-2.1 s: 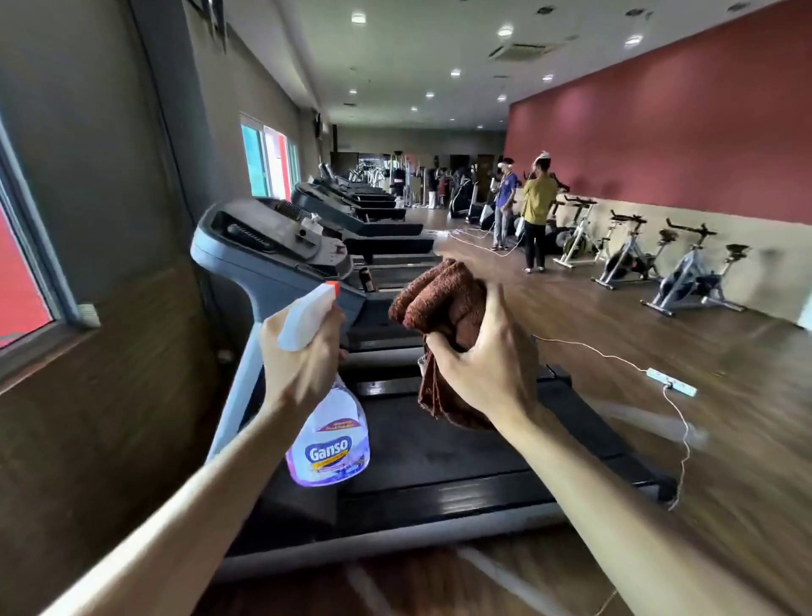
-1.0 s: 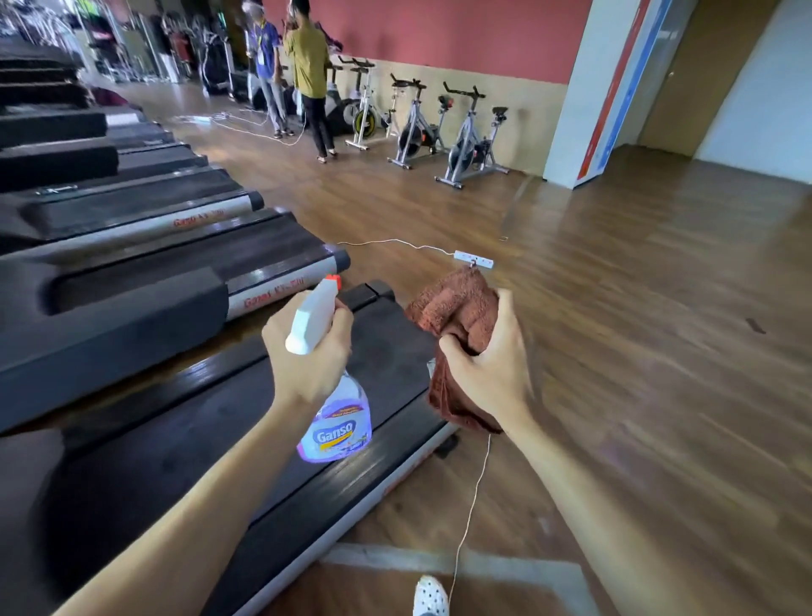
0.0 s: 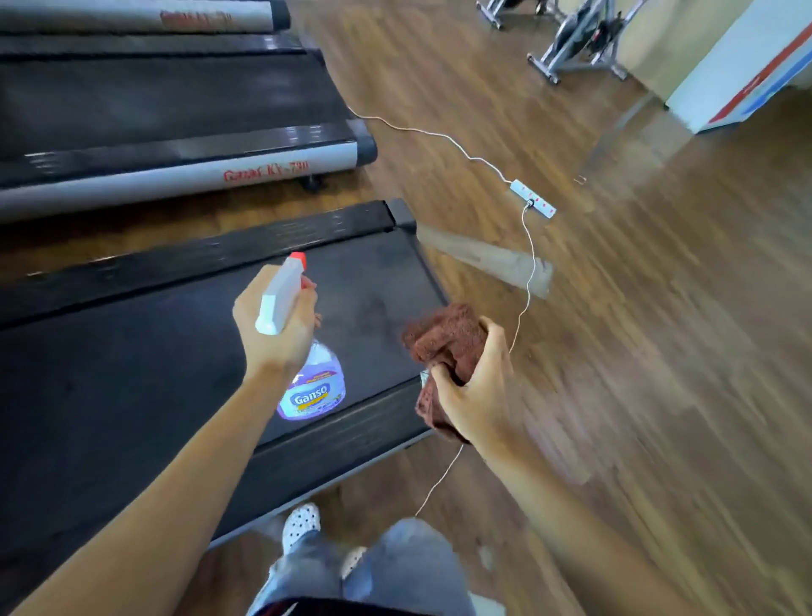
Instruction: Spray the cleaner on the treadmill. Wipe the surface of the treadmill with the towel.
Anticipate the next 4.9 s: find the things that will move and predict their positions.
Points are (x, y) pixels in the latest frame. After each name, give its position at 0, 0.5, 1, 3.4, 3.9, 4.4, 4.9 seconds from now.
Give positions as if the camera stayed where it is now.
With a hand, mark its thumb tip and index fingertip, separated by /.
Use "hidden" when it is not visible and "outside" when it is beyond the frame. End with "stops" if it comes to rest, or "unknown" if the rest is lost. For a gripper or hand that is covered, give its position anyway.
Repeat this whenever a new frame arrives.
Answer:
purple cleaner spray bottle: (308, 363) (354, 335) (372, 372) outside stops
brown towel: (449, 358) (415, 290) (411, 321) (123, 498) (145, 499) (147, 453) (148, 444)
left hand: (304, 288)/(311, 291) (350, 294)/(351, 293) (362, 331)/(359, 338) (99, 524)/(77, 533) (126, 496)/(120, 493) (98, 495)/(70, 488) (98, 519)/(75, 502)
right hand: (438, 365)/(476, 321) (408, 294)/(422, 267) (407, 325)/(416, 303) (117, 509)/(119, 473) (149, 497)/(158, 471) (151, 441)/(140, 415) (131, 476)/(119, 443)

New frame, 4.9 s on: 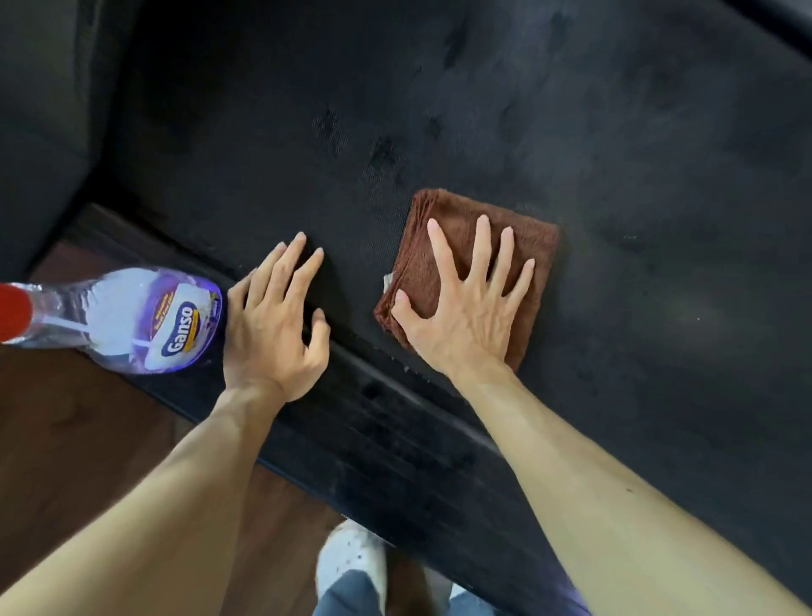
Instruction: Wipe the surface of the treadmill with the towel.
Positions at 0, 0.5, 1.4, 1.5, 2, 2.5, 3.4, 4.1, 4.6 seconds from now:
brown towel: (469, 277) (474, 300) (376, 256) (374, 258) (403, 198) (414, 204) (446, 206) (358, 265) (369, 275)
left hand: (316, 314)/(314, 251) (316, 321)/(317, 252) (286, 311)/(288, 250) (272, 302)/(270, 240) (240, 265)/(227, 194) (244, 259)/(220, 179) (256, 260)/(244, 185) (251, 260)/(243, 184) (249, 261)/(243, 183)
right hand: (402, 298)/(440, 225) (414, 313)/(466, 247) (301, 260)/(334, 180) (304, 267)/(338, 188) (324, 180)/(393, 118) (334, 195)/(404, 133) (369, 192)/(423, 131) (290, 285)/(307, 202) (299, 292)/(318, 212)

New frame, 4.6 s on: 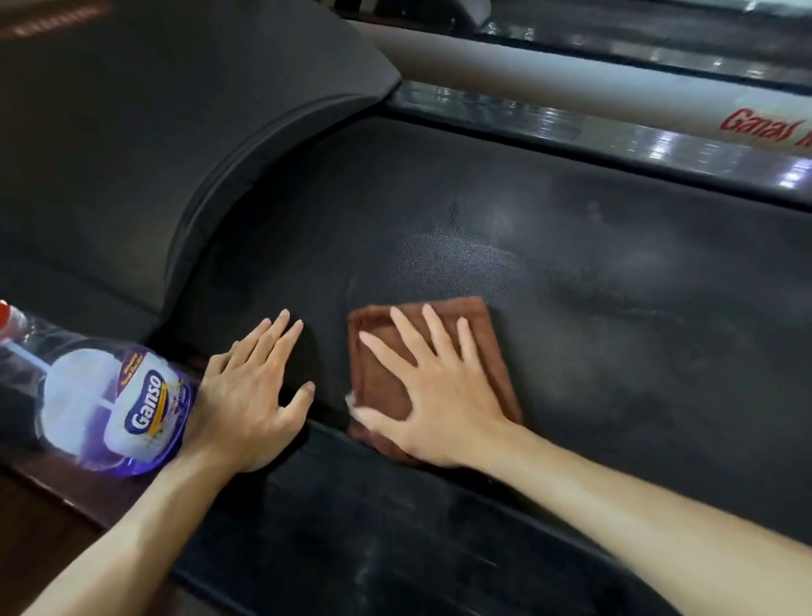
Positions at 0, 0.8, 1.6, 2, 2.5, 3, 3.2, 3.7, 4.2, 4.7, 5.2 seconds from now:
brown towel: (428, 377) (444, 280) (488, 374) (429, 375) (429, 373) (424, 376) (477, 286) (496, 292) (487, 294) (469, 290) (467, 268)
right hand: (359, 405)/(370, 328) (376, 282)/(405, 239) (425, 390)/(439, 318) (362, 406)/(370, 327) (365, 408)/(366, 329) (360, 412)/(363, 332) (408, 286)/(440, 247) (422, 289)/(459, 252) (416, 291)/(450, 251) (398, 288)/(433, 248) (398, 267)/(433, 231)

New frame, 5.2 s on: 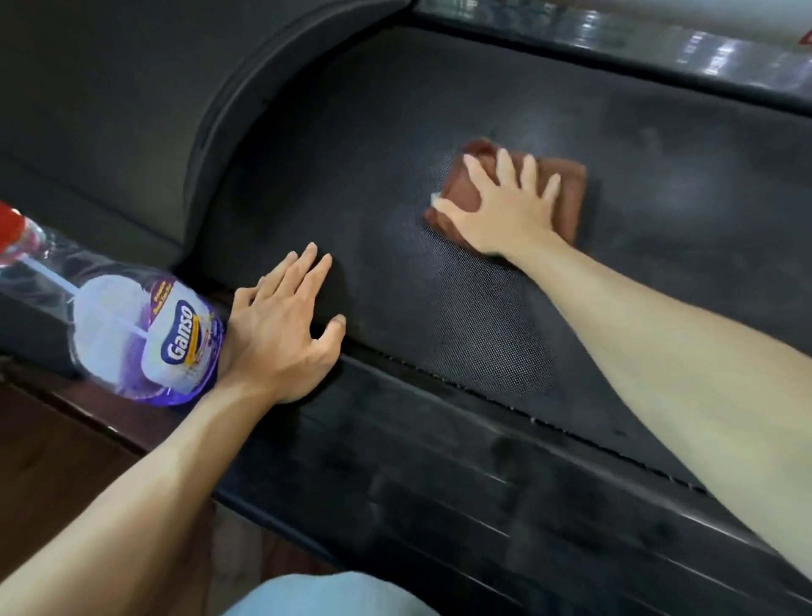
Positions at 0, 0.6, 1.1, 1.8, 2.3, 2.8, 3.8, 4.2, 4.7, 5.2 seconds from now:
brown towel: (507, 199) (447, 210) (442, 220) (523, 278) (543, 287) (604, 299) (708, 273) (701, 304) (717, 275) (697, 259)
left hand: (340, 312)/(325, 250) (339, 315)/(326, 253) (340, 316)/(328, 253) (341, 314)/(326, 252) (339, 316)/(325, 251) (339, 317)/(324, 252) (488, 284)/(476, 227) stops
right hand: (433, 197)/(470, 157) (377, 225)/(401, 174) (377, 237)/(396, 183) (458, 297)/(470, 228) (476, 303)/(490, 236) (528, 301)/(554, 241) (628, 245)/(671, 213) (620, 290)/(657, 240) (636, 250)/(682, 214) (648, 225)/(680, 197)

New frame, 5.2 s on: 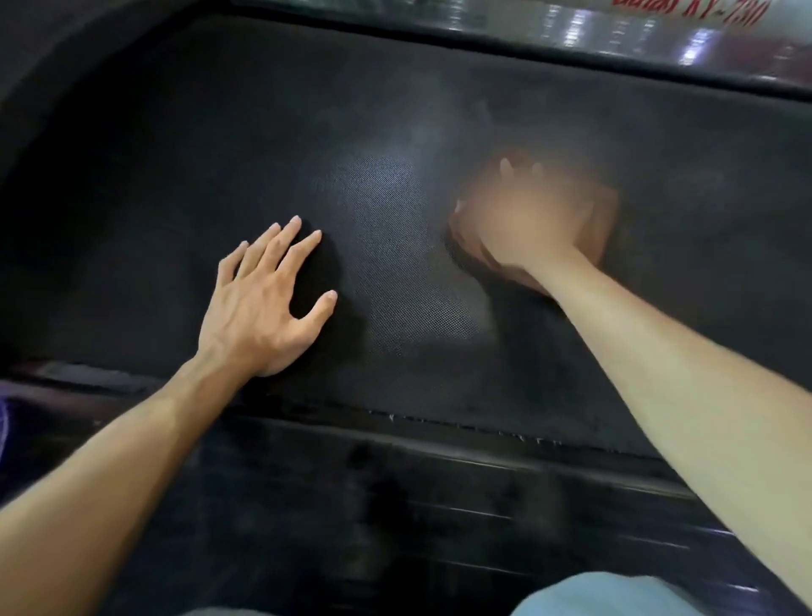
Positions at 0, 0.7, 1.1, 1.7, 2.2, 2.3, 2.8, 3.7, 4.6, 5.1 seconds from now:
brown towel: (533, 222) (428, 212) (449, 169) (438, 232) (491, 264) (549, 264) (570, 262) (591, 373) (522, 364) (509, 347)
right hand: (483, 197)/(510, 165) (375, 209)/(382, 166) (391, 164)/(408, 131) (380, 233)/(388, 186) (431, 263)/(436, 210) (491, 255)/(506, 207) (510, 247)/(527, 203) (523, 377)/(527, 309) (451, 387)/(452, 307) (442, 368)/(444, 293)

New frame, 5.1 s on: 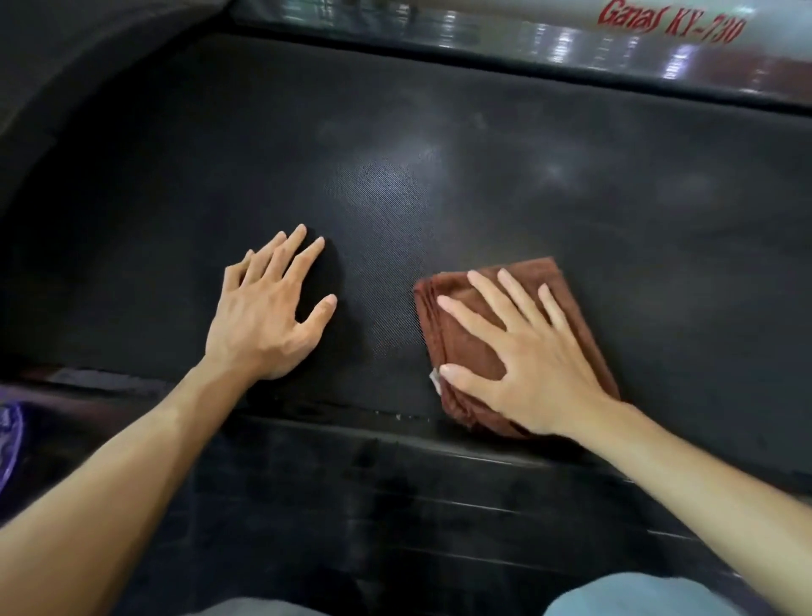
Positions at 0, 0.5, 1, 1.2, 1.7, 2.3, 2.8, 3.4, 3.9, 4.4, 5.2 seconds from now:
brown towel: (510, 347) (505, 312) (357, 243) (366, 243) (362, 243) (314, 162) (313, 158) (269, 172) (245, 266) (179, 291) (127, 289)
left hand: (330, 293)/(317, 237) (318, 289)/(318, 237) (323, 278)/(283, 215) (326, 280)/(304, 221) (393, 243)/(388, 203) (363, 164)/(341, 118) (363, 163)/(347, 122) (316, 169)/(297, 128) (300, 258)/(274, 208) (237, 261)/(184, 225) (181, 250)/(118, 225)
right hand: (446, 368)/(446, 296) (448, 328)/(444, 264) (319, 226)/(308, 174) (440, 210)/(425, 181) (435, 214)/(442, 175) (439, 205)/(453, 171) (445, 205)/(456, 173) (375, 218)/(400, 174) (355, 230)/(383, 180) (350, 234)/(369, 190) (312, 267)/(319, 216)

